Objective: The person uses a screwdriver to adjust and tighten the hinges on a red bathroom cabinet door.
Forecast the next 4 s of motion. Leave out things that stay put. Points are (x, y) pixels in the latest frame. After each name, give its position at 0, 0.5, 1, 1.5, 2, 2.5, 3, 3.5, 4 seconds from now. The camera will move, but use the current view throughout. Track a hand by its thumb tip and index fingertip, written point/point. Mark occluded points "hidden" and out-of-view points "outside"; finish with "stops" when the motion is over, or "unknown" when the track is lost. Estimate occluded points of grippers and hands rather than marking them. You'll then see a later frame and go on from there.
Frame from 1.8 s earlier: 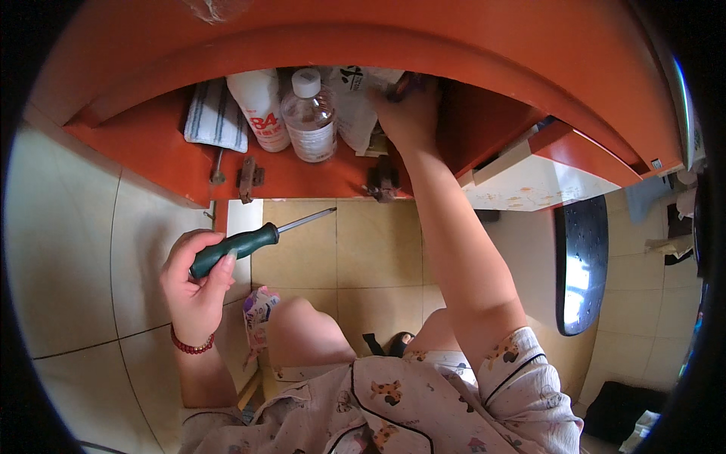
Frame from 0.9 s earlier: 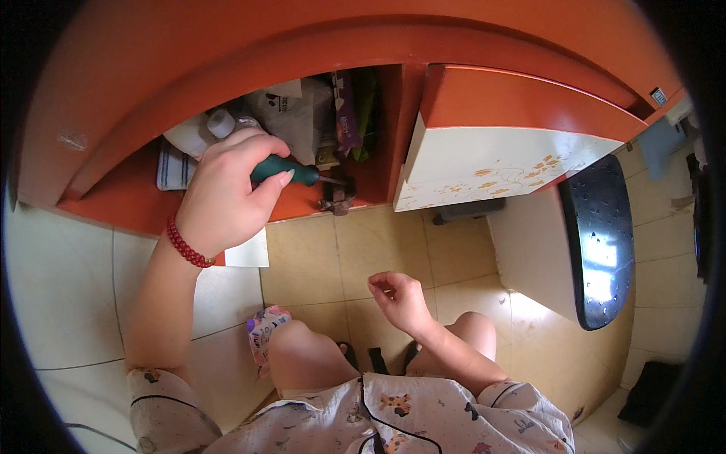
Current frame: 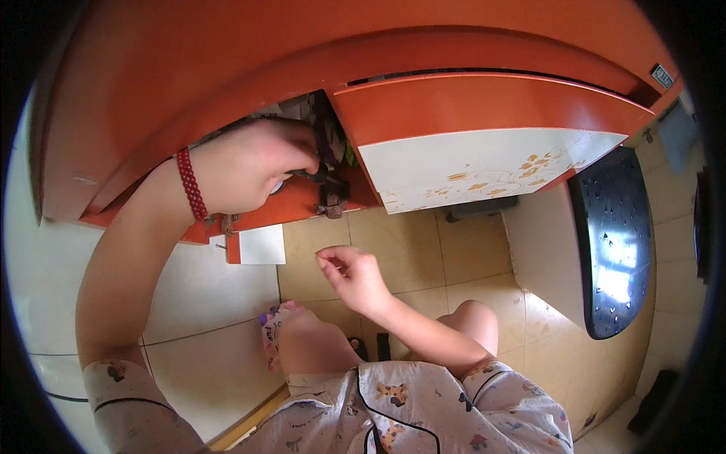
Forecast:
green-handled screwdriver: (311, 174) (303, 162) (306, 171) (300, 175) (299, 170) (292, 178) (300, 160) (311, 162) (318, 171)
left hand: (291, 179)/(311, 168) (307, 167)/(293, 140) (307, 176)/(308, 152) (291, 181)/(298, 151) (276, 187)/(284, 159) (287, 182)/(287, 156) (300, 167)/(291, 152) (302, 163)/(307, 139) (303, 174)/(307, 154)
right hand: (324, 259)/(324, 252) (314, 177)/(293, 165) (317, 185)/(305, 174) (304, 178)/(303, 164) (300, 171)/(297, 154) (302, 172)/(295, 159) (310, 166)/(307, 151) (308, 170)/(309, 152) (314, 171)/(311, 152)

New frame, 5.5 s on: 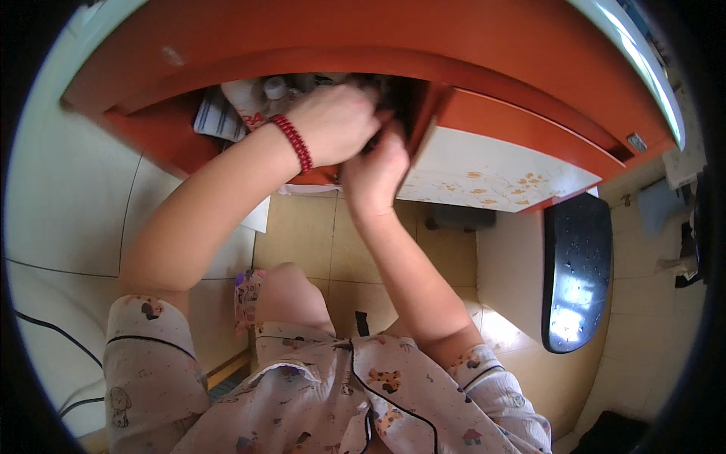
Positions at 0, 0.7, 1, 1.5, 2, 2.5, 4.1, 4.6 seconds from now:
green-handled screwdriver: (375, 132) (397, 120) (391, 132) (399, 131) (395, 123) (404, 128) (351, 147) (356, 156)
left hand: (379, 127)/(367, 118) (387, 116)/(380, 113) (384, 124)/(380, 109) (388, 117)/(386, 108) (387, 117)/(376, 116) (400, 119)/(377, 111) (331, 139)/(334, 124) (320, 157)/(344, 144)
right hand: (357, 136)/(377, 118) (361, 128)/(378, 126) (370, 130)/(388, 127) (369, 128)/(387, 122) (358, 131)/(379, 125) (367, 147)/(379, 131) (345, 181)/(341, 197) (333, 184)/(335, 199)

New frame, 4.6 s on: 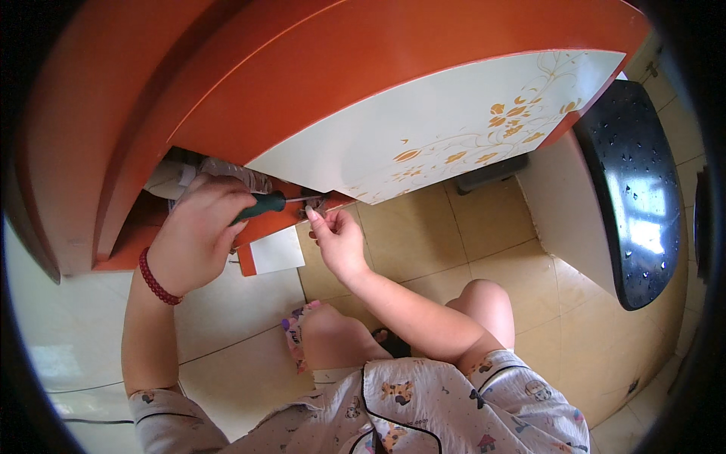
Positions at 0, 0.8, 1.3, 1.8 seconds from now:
green-handled screwdriver: (272, 202) (288, 200) (270, 197) (284, 177)
left hand: (236, 227)/(248, 201) (264, 213)/(268, 202) (257, 197)/(251, 195) (254, 209)/(261, 204)
right hand: (310, 213)/(322, 225) (308, 217)/(315, 226) (315, 236)/(321, 221) (347, 262)/(348, 259)

